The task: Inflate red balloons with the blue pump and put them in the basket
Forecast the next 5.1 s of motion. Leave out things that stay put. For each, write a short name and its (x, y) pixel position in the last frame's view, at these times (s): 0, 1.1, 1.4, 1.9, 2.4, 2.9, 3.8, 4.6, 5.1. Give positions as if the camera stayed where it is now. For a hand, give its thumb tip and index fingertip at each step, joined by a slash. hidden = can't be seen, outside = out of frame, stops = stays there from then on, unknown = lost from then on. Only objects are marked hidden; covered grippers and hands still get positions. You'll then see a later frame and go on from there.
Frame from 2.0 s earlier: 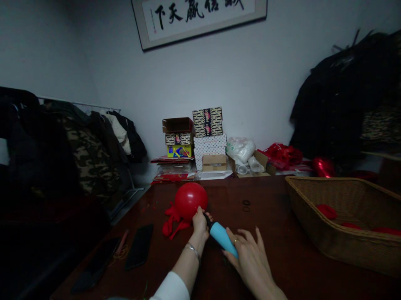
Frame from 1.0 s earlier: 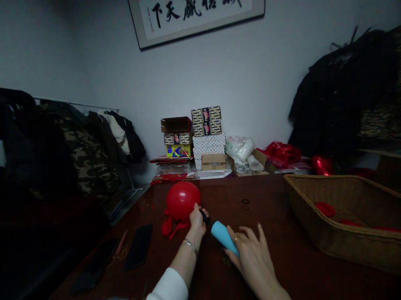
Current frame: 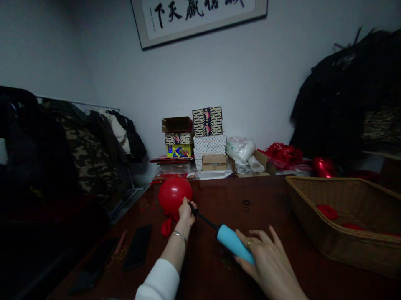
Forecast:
inflated red balloon: (175, 196) (174, 196) (180, 197) (187, 198) (174, 195) (183, 199) (174, 195) (188, 200) hidden
blue hand pump: (232, 242) (231, 241) (228, 239) (220, 236) (233, 240) (224, 236) (234, 240) (223, 237) (229, 239)
left hand: (187, 196)/(189, 200) (187, 194)/(190, 199) (192, 197)/(196, 203) (199, 201)/(202, 207) (186, 193)/(188, 198) (198, 199)/(201, 205) (189, 194)/(191, 198) (201, 203)/(205, 210) unknown
right hand: (242, 256)/(235, 232) (243, 258)/(234, 232) (236, 253)/(231, 230) (228, 251)/(226, 229) (244, 259)/(236, 232) (233, 250)/(229, 228) (245, 256)/(237, 230) (231, 250)/(228, 229) (238, 255)/(232, 230)

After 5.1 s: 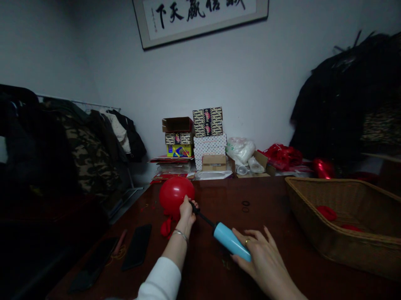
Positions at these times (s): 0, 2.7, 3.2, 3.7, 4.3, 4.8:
inflated red balloon: hidden (180, 202) (181, 203) (183, 205) (182, 202) (170, 202)
right hand: (238, 256)/(232, 231) (230, 253)/(227, 232) (231, 254)/(227, 231) (230, 252)/(228, 231) (230, 254)/(227, 231) (239, 254)/(233, 231)

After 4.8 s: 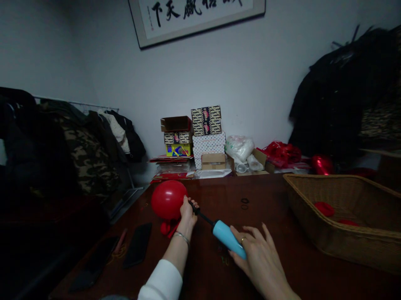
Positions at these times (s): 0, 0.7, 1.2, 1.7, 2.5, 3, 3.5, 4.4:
inflated red balloon: (169, 200) (182, 201) (168, 198) (187, 201) (174, 194) (186, 199) (173, 194) (187, 198)
left hand: (187, 195)/(190, 199) (197, 200)/(201, 206) (185, 195)/(189, 200) (200, 202)/(205, 209) (193, 195)/(194, 200) (201, 202)/(202, 207) (188, 192)/(187, 194) (202, 203)/(204, 206)

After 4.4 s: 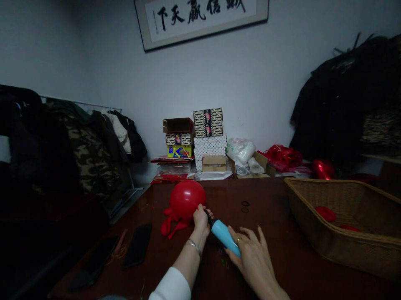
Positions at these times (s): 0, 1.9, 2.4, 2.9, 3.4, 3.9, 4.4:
inflated red balloon: (187, 199) (164, 191) (186, 201) (169, 194) (172, 197) (182, 200) (168, 196)
blue hand pump: (224, 235) (232, 236) (224, 234) (225, 237) (224, 237) (220, 236) (226, 236)
left hand: (202, 205)/(204, 208) (185, 193)/(186, 195) (201, 202)/(204, 207) (182, 192)/(184, 195) (191, 199)/(193, 203) (198, 204)/(200, 208) (186, 195)/(188, 199)
right hand: (230, 249)/(228, 227) (239, 249)/(233, 227) (230, 247)/(227, 227) (234, 252)/(228, 228) (231, 249)/(227, 228) (228, 250)/(225, 228) (234, 250)/(229, 227)

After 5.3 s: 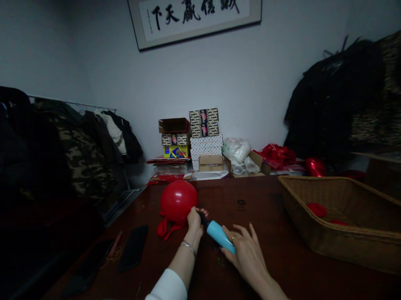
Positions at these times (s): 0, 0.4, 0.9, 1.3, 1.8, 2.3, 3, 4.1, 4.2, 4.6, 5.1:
inflated red balloon: (179, 202) (175, 200) (167, 208) (194, 202) (207, 206) (200, 199) (200, 210) (184, 225) (184, 224) (180, 233) (179, 230)
blue hand pump: (219, 235) (223, 235) (249, 222) (257, 226) (255, 227) (241, 238) stops
left hand: (197, 207)/(197, 209) (192, 204)/(193, 205) (193, 208)/(194, 214) (197, 221)/(198, 231) (195, 230)/(195, 240) (192, 228)/(194, 238) (183, 228)/(183, 240) (176, 226)/(179, 218) (175, 226)/(179, 219) (172, 228)/(179, 221) (174, 226)/(177, 218)
right hand: (225, 248)/(222, 227) (230, 247)/(226, 226) (251, 229)/(256, 219) (257, 231)/(265, 226) (256, 231)/(266, 220) (195, 251)/(187, 228) (191, 236)/(187, 212) (184, 239)/(184, 211) (185, 238)/(184, 211) (188, 245)/(181, 213) (187, 248)/(186, 214)

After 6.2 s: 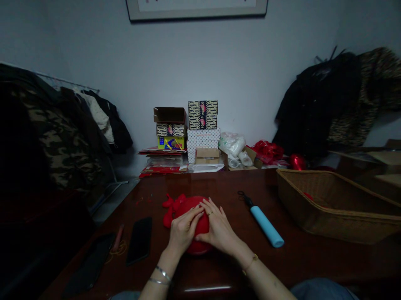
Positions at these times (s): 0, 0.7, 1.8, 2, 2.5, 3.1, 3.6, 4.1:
small rubber band: hidden (225, 226) (225, 226) (225, 226) (231, 233) (212, 216) (209, 216) (208, 214)
right hand: (197, 238)/(201, 201) (234, 232)/(230, 220) (229, 228)/(225, 226) (234, 231)/(230, 230) (235, 232)/(232, 237) (216, 219)/(212, 216) (213, 221)/(210, 212) (212, 220)/(208, 214)

